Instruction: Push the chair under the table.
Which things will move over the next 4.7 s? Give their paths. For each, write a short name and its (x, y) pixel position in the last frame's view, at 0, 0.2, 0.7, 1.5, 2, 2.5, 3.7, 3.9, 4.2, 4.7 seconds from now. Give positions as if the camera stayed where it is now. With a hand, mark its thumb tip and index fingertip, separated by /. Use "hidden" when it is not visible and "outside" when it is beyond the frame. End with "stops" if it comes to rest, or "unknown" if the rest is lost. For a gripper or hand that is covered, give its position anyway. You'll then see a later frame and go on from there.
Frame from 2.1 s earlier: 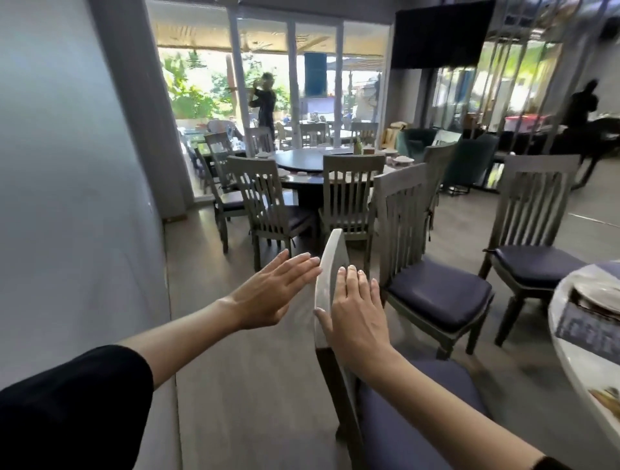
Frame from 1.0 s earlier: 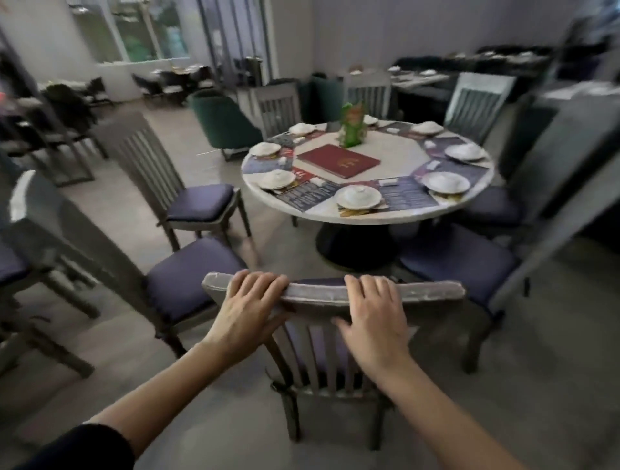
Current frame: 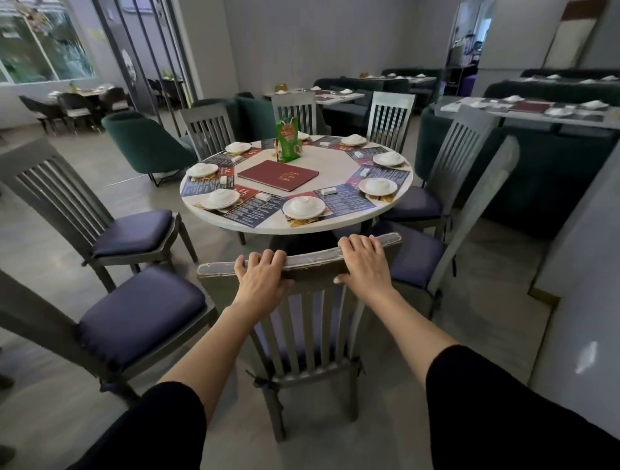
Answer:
gray slatted chair with purple cushion: (305, 329) (299, 319) (289, 302) (292, 310) (295, 307) (298, 306) (293, 300) stops
left hand: (292, 277)/(285, 258) (283, 267)/(276, 249) (274, 247)/(265, 235) (266, 255)/(255, 243) (283, 246)/(273, 236) (284, 244)/(270, 236) (277, 237)/(262, 234) (272, 236)/(259, 231) stops
right hand: (336, 279)/(341, 247) (327, 270)/(332, 239) (302, 240)/(325, 237) (295, 246)/(317, 244) (310, 239)/(327, 238) (310, 240)/(328, 240) (300, 234)/(317, 234) (294, 233)/(313, 233) stops

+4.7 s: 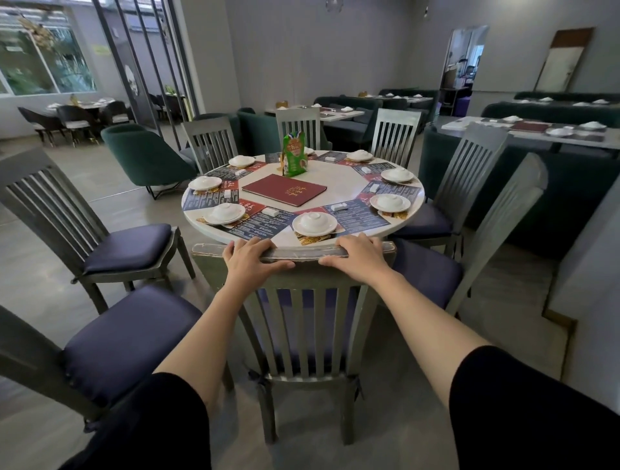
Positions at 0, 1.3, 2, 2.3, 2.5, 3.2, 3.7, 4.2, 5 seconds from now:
gray slatted chair with purple cushion: (302, 328) (291, 322) (279, 319) stops
gray slatted chair with purple cushion: (82, 359) (82, 359) (82, 359) (82, 359) (82, 359) (65, 350) (77, 347) (107, 334) (160, 293)
left hand: (293, 257)/(276, 249) (244, 267)/(255, 235) outside outside outside outside outside outside (37, 225)/(47, 205)
right hand: (320, 255)/(338, 253) (300, 274)/(318, 235) (69, 270)/(90, 229) outside outside outside outside outside (49, 231)/(59, 215)

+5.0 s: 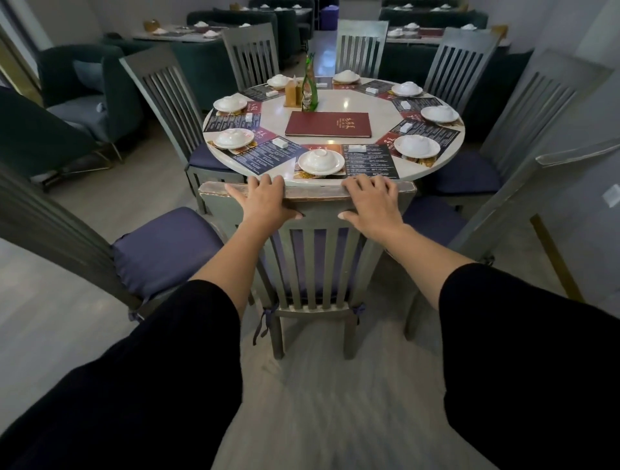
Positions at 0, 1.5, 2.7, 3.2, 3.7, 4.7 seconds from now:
gray slatted chair with purple cushion: (310, 266) (299, 251) (279, 248) stops
left hand: (302, 215)/(280, 187) (284, 190)/(265, 170) (121, 194)/(135, 154) outside outside outside
right hand: (338, 212)/(345, 188) (305, 178)/(317, 169) (176, 186)/(188, 144) outside outside outside

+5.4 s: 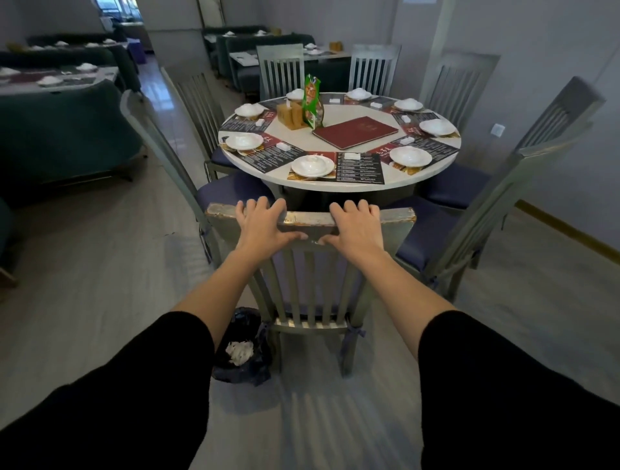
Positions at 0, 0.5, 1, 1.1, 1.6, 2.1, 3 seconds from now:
gray slatted chair with purple cushion: (310, 281) (292, 249) (289, 245) (284, 244) (285, 242) (285, 244) (287, 250)
left hand: (307, 233)/(282, 216) (270, 186)/(250, 173) (252, 178)/(238, 165) (248, 177)/(234, 164) (248, 178)/(234, 164) (251, 184)/(252, 163) (247, 173)/(245, 168)
right hand: (320, 236)/(332, 210) (279, 191)/(294, 172) (263, 184)/(280, 167) (257, 183)/(274, 166) (258, 183)/(277, 164) (262, 185)/(277, 168) (253, 182)/(275, 177)

